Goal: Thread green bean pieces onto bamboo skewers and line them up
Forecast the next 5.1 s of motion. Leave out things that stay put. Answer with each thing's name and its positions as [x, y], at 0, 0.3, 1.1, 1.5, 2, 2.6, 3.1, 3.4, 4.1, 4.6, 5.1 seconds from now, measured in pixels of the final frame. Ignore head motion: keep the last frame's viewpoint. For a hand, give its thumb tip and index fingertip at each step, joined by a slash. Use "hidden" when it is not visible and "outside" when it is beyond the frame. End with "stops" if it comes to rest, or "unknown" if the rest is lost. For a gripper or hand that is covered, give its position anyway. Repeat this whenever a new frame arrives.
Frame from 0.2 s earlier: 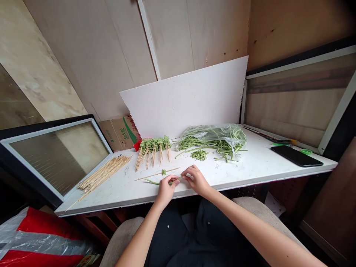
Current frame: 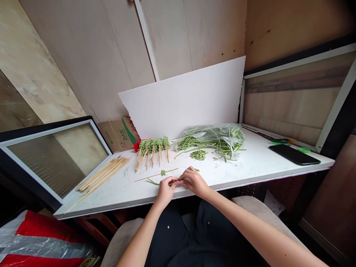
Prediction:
long green bean: [162, 184] [163, 184] [160, 184] [160, 184] [164, 184] [166, 185] [166, 185] [166, 184] [166, 184] [167, 182] [170, 182]
right hand: [180, 180]/[179, 180] [182, 180]/[181, 183] [195, 166]/[195, 167] [194, 160]/[192, 165] [181, 178]/[179, 180] [182, 181]/[181, 183] [179, 181]/[180, 182] [180, 178]/[181, 180] [196, 164]/[198, 167] [191, 167]/[188, 167] [180, 179]/[178, 179]

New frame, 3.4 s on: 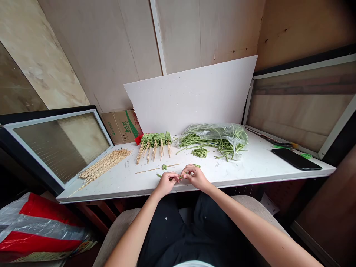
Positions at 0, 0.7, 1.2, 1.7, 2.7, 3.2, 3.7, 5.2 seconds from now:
long green bean: [167, 178] [167, 178] [168, 176] [171, 176] [174, 180] [177, 176] [177, 174] [176, 181]
left hand: [180, 176]/[180, 182] [180, 175]/[181, 177] [180, 175]/[180, 169] [179, 176]/[180, 174] [184, 176]/[184, 184] [179, 175]/[184, 172] [180, 175]/[179, 167] [181, 174]/[178, 170]
right hand: [182, 173]/[182, 175] [197, 161]/[199, 164] [192, 163]/[189, 163] [181, 174]/[180, 173] [188, 162]/[187, 163] [201, 161]/[201, 162] [185, 170]/[182, 166] [203, 160]/[202, 161]

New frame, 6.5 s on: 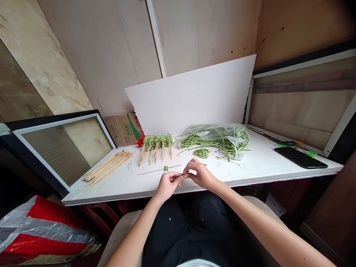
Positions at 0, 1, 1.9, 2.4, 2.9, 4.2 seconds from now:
long green bean: [181, 178] [178, 185] [179, 174] [180, 173] [181, 176] [180, 179]
left hand: [186, 177]/[184, 177] [184, 176]/[185, 178] [177, 169]/[174, 170] [178, 169]/[176, 171] [183, 175]/[183, 175] [182, 175]/[183, 182]
right hand: [183, 175]/[183, 177] [201, 160]/[200, 159] [182, 181]/[181, 172] [184, 172]/[181, 172] [183, 173]/[181, 174] [188, 165]/[189, 167]

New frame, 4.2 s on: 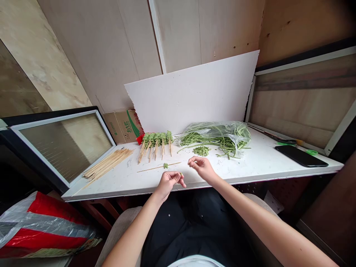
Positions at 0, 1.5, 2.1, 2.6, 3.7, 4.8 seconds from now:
bamboo skewer with a few bean pieces: [162, 167] [162, 167] [161, 166] [168, 161] [177, 165] [177, 165]
short green bean piece: hidden [185, 168] [188, 163] [194, 157] [199, 156] [199, 156]
left hand: [182, 172]/[183, 179] [151, 171]/[153, 166] [150, 170]/[153, 172] [153, 169]/[156, 168] [162, 171]/[165, 171] [162, 171]/[165, 171]
right hand: [188, 162]/[189, 164] [186, 170]/[185, 171] [189, 164]/[187, 165] [194, 159]/[192, 159] [200, 154]/[197, 156] [200, 155]/[197, 156]

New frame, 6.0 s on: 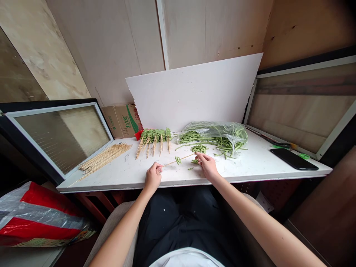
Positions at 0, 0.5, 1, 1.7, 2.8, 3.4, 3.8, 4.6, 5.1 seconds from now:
short green bean piece: [196, 154] [196, 155] [195, 156] [191, 158] [181, 160] [177, 157] [178, 159] stops
right hand: [197, 153]/[195, 154] [196, 153]/[196, 158] [195, 154]/[195, 160] [191, 157]/[192, 162] [191, 165]/[185, 162] [191, 159]/[191, 161] [197, 154]/[195, 156] stops

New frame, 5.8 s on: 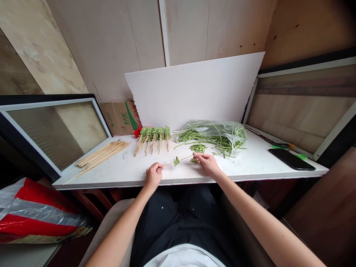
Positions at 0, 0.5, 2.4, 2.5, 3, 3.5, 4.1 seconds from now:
short green bean piece: [194, 154] [195, 153] [196, 155] [195, 155] [191, 156] [187, 159] [183, 162]
right hand: [195, 154]/[193, 155] [197, 152]/[196, 153] [195, 153]/[195, 155] [195, 154]/[196, 155] [191, 155]/[192, 160] [187, 158]/[189, 164] [182, 160]/[185, 166]

